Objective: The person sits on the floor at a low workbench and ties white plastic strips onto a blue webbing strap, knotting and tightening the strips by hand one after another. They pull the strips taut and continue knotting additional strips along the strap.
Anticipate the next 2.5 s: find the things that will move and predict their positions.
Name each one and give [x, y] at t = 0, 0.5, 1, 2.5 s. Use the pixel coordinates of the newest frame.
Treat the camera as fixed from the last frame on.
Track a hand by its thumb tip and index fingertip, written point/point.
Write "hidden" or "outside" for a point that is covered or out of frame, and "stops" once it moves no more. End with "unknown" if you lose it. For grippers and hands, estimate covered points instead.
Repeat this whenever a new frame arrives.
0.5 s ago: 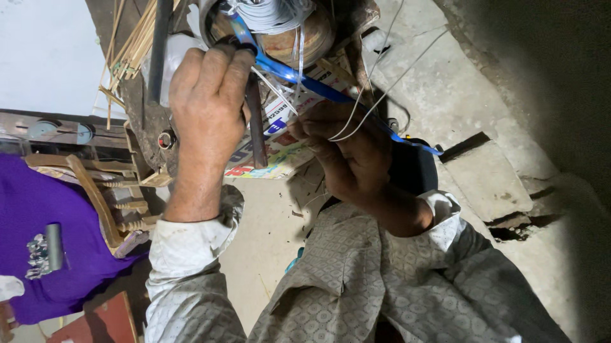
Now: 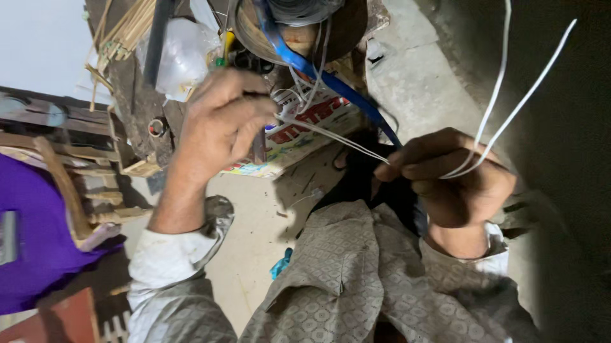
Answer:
white plastic strips: [401, 165] [474, 136] [475, 90] [276, 119]
left hand: [273, 118]/[269, 110] [291, 160]/[304, 134] [281, 87]/[270, 81] [295, 84]/[273, 54]
right hand: [414, 173]/[414, 168] [550, 123]/[525, 127] [532, 123]/[528, 94] [267, 138]/[255, 116]

